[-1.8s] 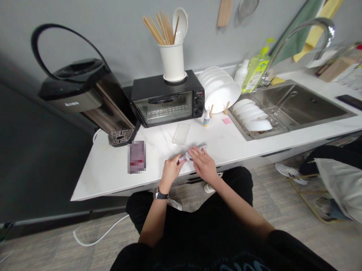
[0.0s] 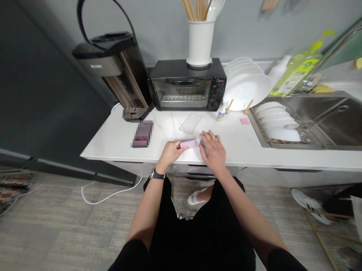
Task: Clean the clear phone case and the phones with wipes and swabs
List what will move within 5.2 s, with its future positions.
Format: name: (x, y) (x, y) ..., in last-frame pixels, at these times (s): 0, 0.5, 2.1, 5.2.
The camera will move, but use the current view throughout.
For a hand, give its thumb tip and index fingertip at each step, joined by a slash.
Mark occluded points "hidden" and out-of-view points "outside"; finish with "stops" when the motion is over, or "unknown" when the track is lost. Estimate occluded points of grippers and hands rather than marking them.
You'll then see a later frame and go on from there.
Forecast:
gray cleaning cloth: (204, 142) (200, 140) (198, 141) (196, 141)
right hand: (203, 148)/(200, 136) (195, 149)/(194, 138) (196, 150)/(198, 135) (191, 150)/(193, 138)

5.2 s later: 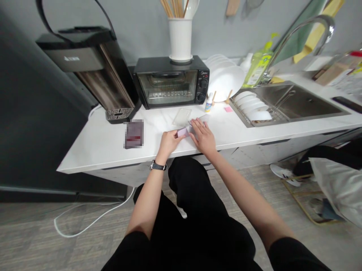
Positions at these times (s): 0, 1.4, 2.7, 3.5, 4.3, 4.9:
gray cleaning cloth: (196, 124) (190, 118) (193, 111) (191, 107) (193, 108) (191, 111)
right hand: (193, 134)/(193, 122) (191, 130)/(185, 122) (198, 119)/(191, 109) (197, 119)/(187, 111) (195, 120)/(185, 112) (198, 115)/(191, 107)

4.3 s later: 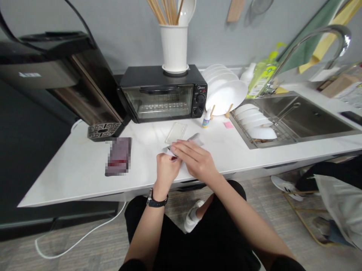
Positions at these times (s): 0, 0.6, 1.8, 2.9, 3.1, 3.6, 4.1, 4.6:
lilac smartphone: (174, 154) (182, 152) (180, 156) (189, 165) (192, 163) (193, 163) (193, 161) (190, 163)
gray cleaning cloth: (186, 143) (182, 147) (191, 148) (201, 153) (207, 148) (206, 149) (207, 148) (204, 152)
left hand: (181, 155)/(182, 163) (185, 155)/(181, 161) (182, 161)/(185, 159) (188, 170)/(194, 166) (189, 171)/(195, 168) (190, 171)/(194, 168) (189, 170)/(193, 167) (187, 168)/(190, 167)
right hand: (188, 158)/(174, 149) (192, 152)/(183, 142) (195, 160)/(187, 150) (204, 169)/(194, 159) (213, 163)/(205, 151) (211, 164)/(205, 149) (209, 164)/(205, 148) (205, 168)/(199, 152)

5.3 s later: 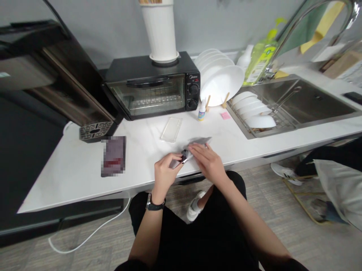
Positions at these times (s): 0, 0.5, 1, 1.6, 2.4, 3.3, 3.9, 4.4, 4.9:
lilac smartphone: (183, 157) (178, 149) (175, 154) hidden hidden hidden (181, 145) (186, 140) (166, 126)
gray cleaning cloth: (197, 145) (194, 151) (173, 147) (186, 146) (189, 142) (181, 146) (205, 141) (213, 141) (213, 141)
left hand: (180, 163)/(183, 161) (186, 152)/(181, 143) (184, 157)/(187, 149) (187, 155)/(190, 149) (186, 155)/(190, 146) (188, 153)/(189, 152) (186, 151)/(182, 145) (182, 154)/(184, 143) (169, 140)/(162, 123)
right hand: (198, 162)/(188, 153) (199, 155)/(193, 148) (184, 156)/(173, 147) (187, 152)/(175, 145) (184, 153)/(173, 146) (190, 145)/(182, 138) (214, 135)/(208, 130) (191, 142)/(197, 125) (177, 111)/(169, 112)

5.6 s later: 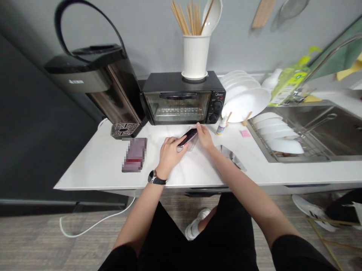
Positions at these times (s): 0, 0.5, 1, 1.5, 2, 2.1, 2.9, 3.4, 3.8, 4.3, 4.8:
lilac smartphone: (187, 139) (187, 140) (188, 141) (190, 144) (189, 144) (189, 144) (190, 145) (189, 146) stops
left hand: (188, 146)/(186, 136) (189, 148)/(188, 138) (192, 153)/(190, 141) (193, 159)/(191, 142) (191, 158)/(190, 140) (192, 158)/(190, 139) (192, 158)/(190, 139) (191, 161)/(183, 145) (189, 162)/(184, 149) (189, 162)/(184, 150) (188, 162)/(181, 150)
right hand: (201, 126)/(194, 129) (199, 128)/(196, 132) (199, 129)/(198, 130) (199, 130)/(197, 129) (198, 129)/(196, 133) (197, 129)/(196, 133) (197, 129)/(197, 134) (198, 129)/(197, 135) (196, 129)/(196, 136) (195, 131)/(197, 136) (196, 127)/(196, 130)

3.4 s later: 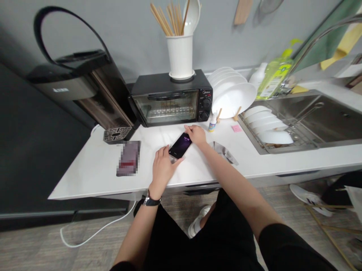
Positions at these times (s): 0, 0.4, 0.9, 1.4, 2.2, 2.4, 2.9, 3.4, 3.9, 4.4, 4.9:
lilac smartphone: (180, 145) (180, 147) (180, 147) (179, 147) (180, 152) (180, 152) (179, 154) (182, 151) (186, 152) (180, 156) (179, 154)
gray cleaning cloth: (225, 153) (225, 153) (225, 153) (225, 153) (214, 153) (216, 155) (221, 152) (199, 140) (198, 141) (196, 142) (170, 158)
clear phone case: (180, 146) (180, 148) (180, 147) (179, 149) (180, 153) (179, 154) (178, 156) (181, 153) (185, 154) (179, 158) (178, 156)
left hand: (182, 159)/(173, 144) (180, 161)/(174, 148) (181, 161)/(175, 150) (179, 160)/(172, 149) (182, 166)/(175, 150) (181, 166)/(173, 149) (180, 168)/(173, 150) (187, 161)/(177, 144) (192, 157)/(184, 143) (176, 171)/(163, 152) (173, 171)/(162, 152)
right hand: (188, 127)/(188, 133) (186, 128)/(187, 135) (185, 129)/(188, 135) (185, 126)/(185, 128) (222, 161)/(219, 152) (225, 160)/(221, 155) (226, 156)/(223, 149) (202, 142)/(198, 138) (203, 144)/(199, 139) (201, 145)/(196, 142) (171, 176)/(166, 164)

